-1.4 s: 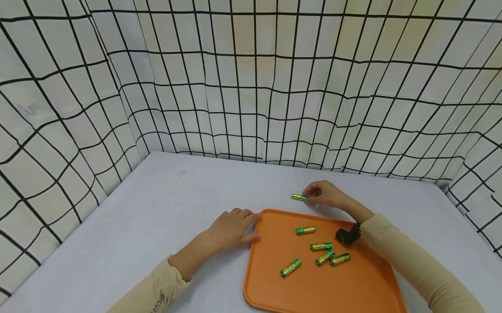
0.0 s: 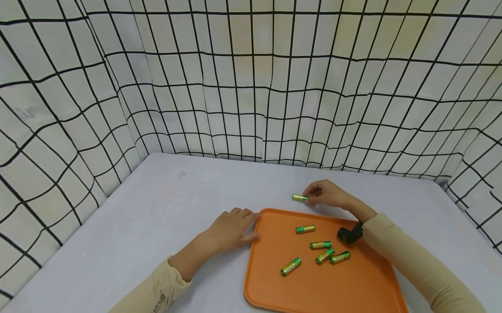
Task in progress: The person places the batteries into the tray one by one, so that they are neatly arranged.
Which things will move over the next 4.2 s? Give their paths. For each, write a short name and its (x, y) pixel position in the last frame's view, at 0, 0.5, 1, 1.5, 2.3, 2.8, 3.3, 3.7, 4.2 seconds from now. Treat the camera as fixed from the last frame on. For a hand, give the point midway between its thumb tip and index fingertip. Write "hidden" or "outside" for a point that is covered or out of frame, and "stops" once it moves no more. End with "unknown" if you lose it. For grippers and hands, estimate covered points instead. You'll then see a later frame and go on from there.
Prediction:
green and gold battery: (300, 198) (299, 200) (297, 204) (295, 211) (292, 230) (291, 243) (291, 247) stops
right hand: (295, 200) (295, 201) (293, 205) (291, 212) (288, 229) (287, 241) stops

